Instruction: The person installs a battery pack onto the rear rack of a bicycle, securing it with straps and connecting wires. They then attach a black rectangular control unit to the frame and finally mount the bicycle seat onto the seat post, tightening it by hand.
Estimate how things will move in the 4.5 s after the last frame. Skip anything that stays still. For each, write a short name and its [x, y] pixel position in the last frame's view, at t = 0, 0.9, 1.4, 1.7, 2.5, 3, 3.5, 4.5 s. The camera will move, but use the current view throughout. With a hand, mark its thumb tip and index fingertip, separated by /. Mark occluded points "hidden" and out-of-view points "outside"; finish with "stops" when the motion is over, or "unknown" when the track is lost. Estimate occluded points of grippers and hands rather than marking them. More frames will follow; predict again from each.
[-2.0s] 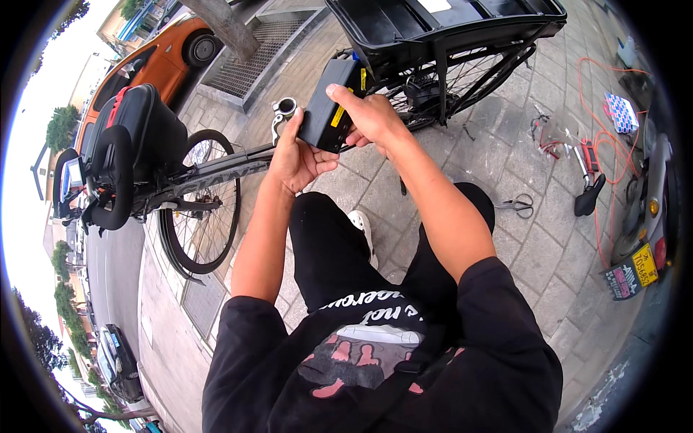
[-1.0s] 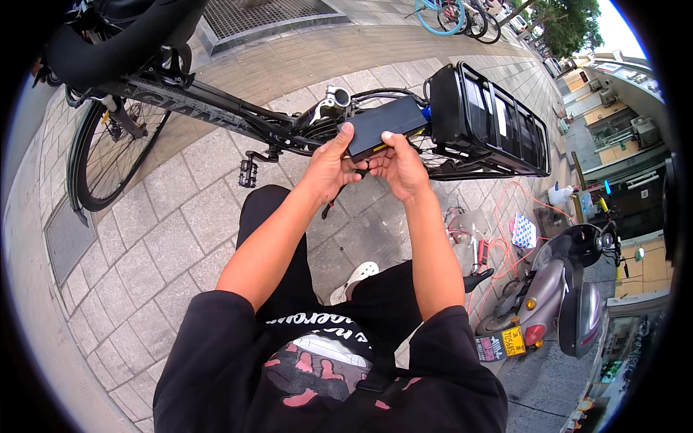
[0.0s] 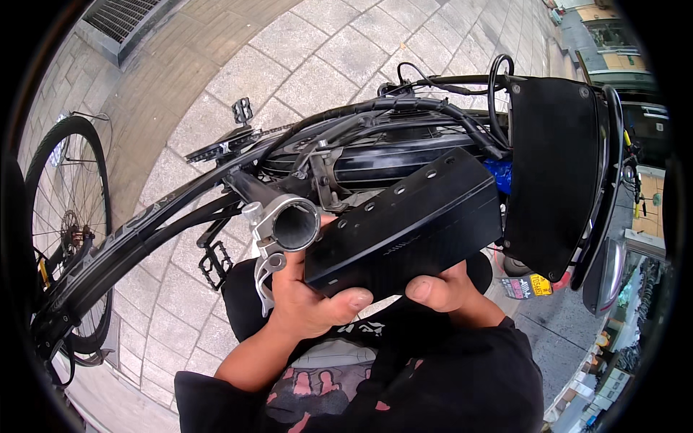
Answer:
black rectangular control unit with yellow label: [403, 225] [329, 250] [386, 240] [392, 258] [398, 174] [404, 150] [392, 142] [373, 184]
left hand: [375, 301]/[339, 218] [324, 251]/[333, 193] [319, 201]/[341, 184] [315, 190]/[346, 184] [226, 285]/[287, 227] [307, 178]/[259, 111] [287, 166]/[256, 141] [293, 178]/[277, 93]
right hand: [407, 282]/[389, 241] [378, 250]/[401, 234] [347, 127]/[368, 114] [350, 221]/[356, 149] [367, 166]/[379, 60] [356, 150]/[346, 86] [357, 130]/[355, 87] [381, 150]/[349, 107]

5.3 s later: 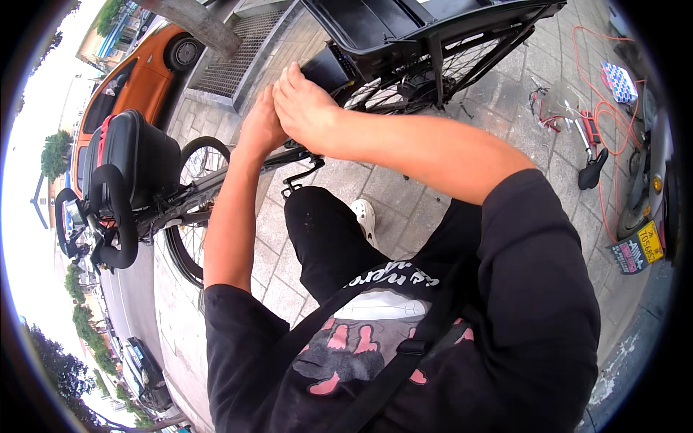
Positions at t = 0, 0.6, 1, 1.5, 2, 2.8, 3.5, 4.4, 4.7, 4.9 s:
black rectangular control unit with yellow label: [319, 74] [322, 74] [311, 82] [316, 80] [312, 86] [300, 92] [331, 74] stops
left hand: [298, 114]/[288, 84] [366, 86]/[322, 62] [376, 77]/[332, 49] [383, 72]/[340, 51] [381, 69]/[335, 50] [265, 91]/[266, 88] [291, 99]/[298, 103] [290, 98]/[297, 99] stops
right hand: [308, 124]/[287, 98] [424, 147]/[417, 135] [361, 44]/[362, 19] [364, 36]/[360, 18] [361, 38]/[360, 19] [349, 40]/[348, 20] [310, 102]/[308, 99] [305, 112]/[303, 100] stops

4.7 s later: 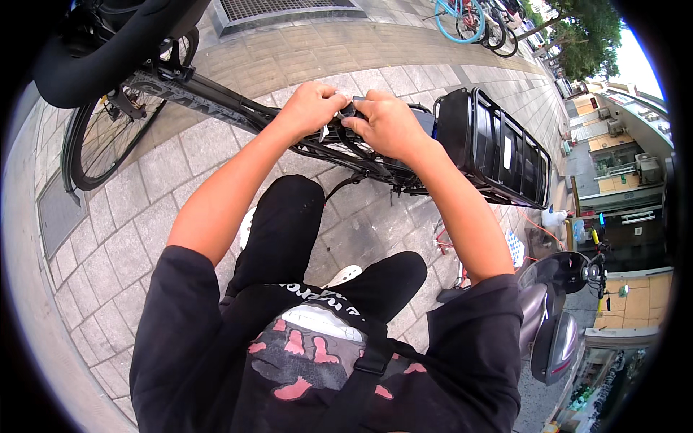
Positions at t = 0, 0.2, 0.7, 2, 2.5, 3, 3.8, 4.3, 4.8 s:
black rectangular control unit with yellow label: [394, 117] [396, 119] [383, 120] [376, 116] [378, 119] [390, 123] [387, 125] [392, 123] [396, 124]
left hand: [348, 99]/[340, 104] [344, 100]/[341, 103] [342, 123]/[348, 99] [332, 118]/[338, 89] [333, 121]/[335, 98] [363, 130]/[372, 89] [417, 154]/[421, 109] [427, 136]/[425, 99] [407, 117]/[400, 92]
right hand: [347, 123]/[358, 111] [345, 124]/[355, 110] [353, 140]/[364, 94] [357, 127]/[356, 97] [356, 130]/[358, 96] [332, 218]/[334, 204] [364, 244]/[364, 236] [373, 238]/[373, 228] [352, 246]/[353, 242]

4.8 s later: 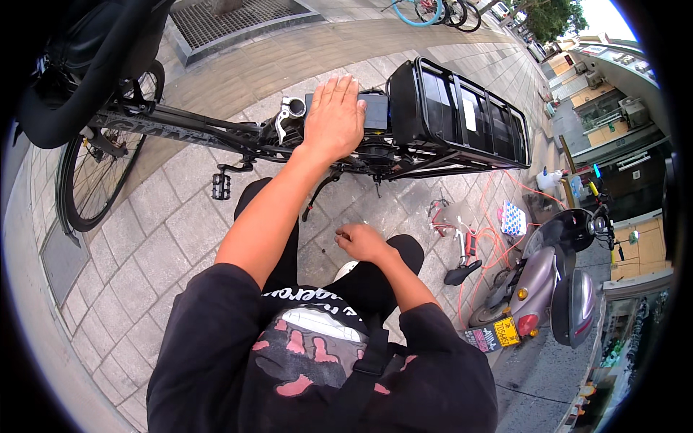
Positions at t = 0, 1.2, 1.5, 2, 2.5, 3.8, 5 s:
black bicycle saddle with silver seat post: [462, 268] [462, 268] [462, 268] [462, 268] [462, 268] [460, 269] [459, 334]
left hand: [362, 103]/[352, 81] [333, 221]/[337, 202] [315, 226]/[313, 212] [324, 194]/[323, 182] [305, 232]/[306, 216] [290, 192]/[287, 176] [309, 211]/[316, 194]
right hand: [338, 241]/[340, 238] [341, 268]/[341, 265] [343, 267]/[339, 262] [349, 273]/[343, 265] [343, 269]/[337, 262] [459, 277]/[468, 287] [481, 313]/[490, 312]

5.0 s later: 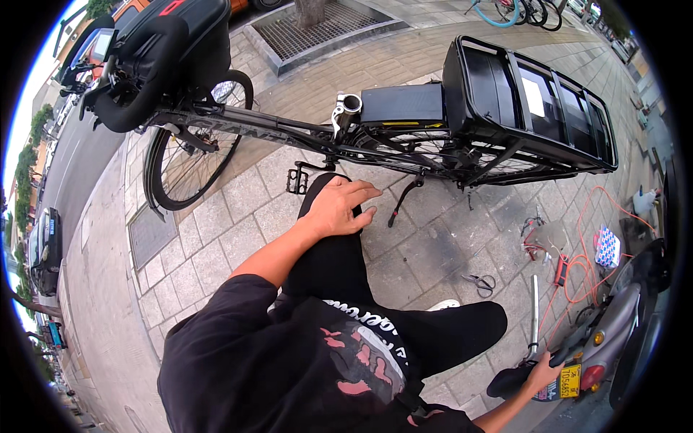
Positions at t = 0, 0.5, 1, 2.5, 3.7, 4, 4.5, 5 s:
black bicycle saddle with silver seat post: [520, 373] hidden hidden [481, 55] [494, 56] [508, 60] [465, 54] [459, 41]
left hand: [370, 211]/[378, 194] [294, 207]/[295, 188] [77, 122]/[73, 117] [69, 68]/[72, 62] [108, 31]/[109, 33] [113, 25]/[114, 28] [96, 39]/[101, 45] [96, 40]/[100, 48]

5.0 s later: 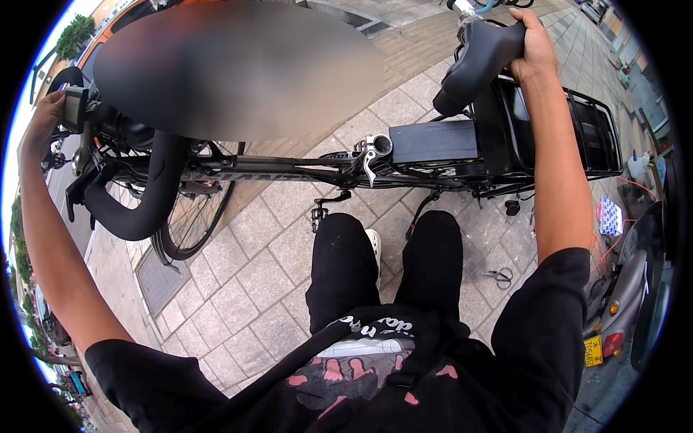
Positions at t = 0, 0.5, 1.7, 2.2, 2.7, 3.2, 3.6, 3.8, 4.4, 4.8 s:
black bicycle saddle with silver seat post: [479, 58] [475, 55] [609, 57] [617, 92] [614, 108] [599, 46] [570, 35] [565, 28] [461, 73] [399, 101]
left hand: [69, 90]/[76, 98] [69, 102]/[77, 95] [96, 322]/[75, 297] [350, 192]/[339, 172] [394, 165]/[360, 132] [389, 155]/[366, 130] [388, 163]/[365, 129] [387, 170]/[365, 132] [386, 168]/[364, 129] [386, 174]/[366, 133]

